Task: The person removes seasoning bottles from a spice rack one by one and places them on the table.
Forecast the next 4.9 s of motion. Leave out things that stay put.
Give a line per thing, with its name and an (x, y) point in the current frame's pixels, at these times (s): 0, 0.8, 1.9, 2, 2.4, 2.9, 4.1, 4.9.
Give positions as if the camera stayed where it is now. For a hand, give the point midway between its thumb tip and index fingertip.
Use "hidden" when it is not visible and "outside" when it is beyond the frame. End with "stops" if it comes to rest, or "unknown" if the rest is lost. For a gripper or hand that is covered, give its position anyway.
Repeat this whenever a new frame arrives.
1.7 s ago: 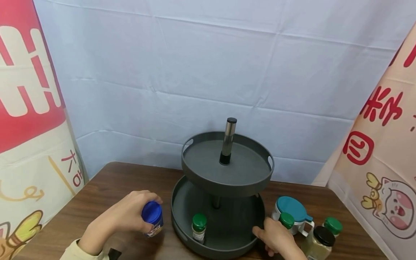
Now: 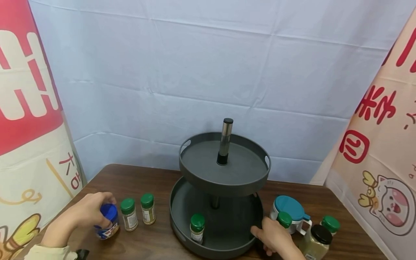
blue-lidded jar: (107, 222) (113, 212) stops
left hand: (117, 215) (123, 205) (128, 197) (129, 197) (141, 199) (161, 207) (210, 229) (208, 228)

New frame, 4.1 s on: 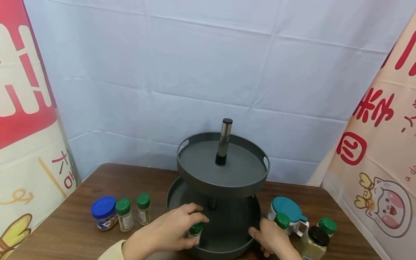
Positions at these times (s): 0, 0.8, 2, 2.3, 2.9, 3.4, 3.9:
green-capped spice bottle with white label: (195, 231) (195, 233) (193, 228) (191, 228) (176, 221) (160, 222) (146, 224)
left hand: (208, 231) (206, 230) (205, 222) (203, 222) (186, 215) (170, 216) (157, 219)

